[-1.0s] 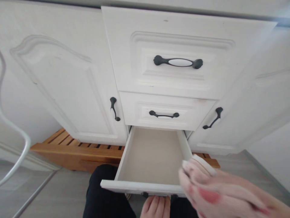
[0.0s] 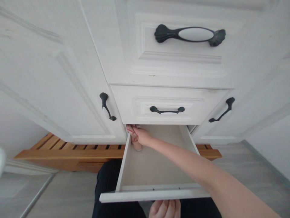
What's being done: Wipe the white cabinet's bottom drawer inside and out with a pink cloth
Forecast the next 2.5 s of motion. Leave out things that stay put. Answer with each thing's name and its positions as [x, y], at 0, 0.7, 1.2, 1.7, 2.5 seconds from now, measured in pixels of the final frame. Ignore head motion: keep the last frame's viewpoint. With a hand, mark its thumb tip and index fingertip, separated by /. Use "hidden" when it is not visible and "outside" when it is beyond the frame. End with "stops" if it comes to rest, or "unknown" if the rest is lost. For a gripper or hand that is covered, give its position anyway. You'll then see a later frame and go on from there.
pink cloth with red print: [135, 137] [128, 158] [145, 139] [155, 128] [177, 130]
right hand: [134, 140]/[131, 128] [133, 162]/[129, 160] unknown

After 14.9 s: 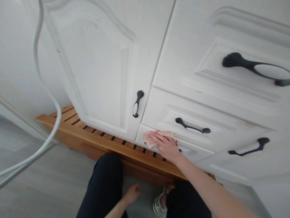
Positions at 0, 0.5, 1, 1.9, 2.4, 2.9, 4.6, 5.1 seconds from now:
pink cloth with red print: [156, 139] [202, 159] [147, 133] [167, 149] [180, 181] [139, 136] [179, 190] [161, 197]
right hand: [157, 144]/[149, 137] [204, 166]/[195, 156] [150, 141]/[144, 133] [169, 155]/[165, 151] [183, 174]/[179, 180] [142, 142]/[135, 135] [178, 188]/[177, 174] [161, 214]/[161, 196]

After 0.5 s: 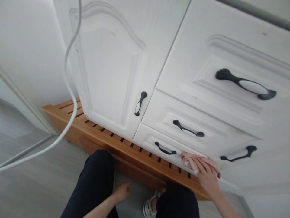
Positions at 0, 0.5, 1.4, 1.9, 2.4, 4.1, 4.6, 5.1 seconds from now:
pink cloth with red print: [196, 163] [147, 131] [164, 150] [173, 183] [138, 135] [171, 192] [153, 195] [151, 205]
right hand: [198, 170]/[189, 159] [149, 139]/[144, 132] [165, 156]/[162, 151] [176, 176]/[172, 181] [140, 141]/[135, 133] [170, 189]/[171, 176] [152, 211]/[154, 194] [168, 209]/[162, 194]

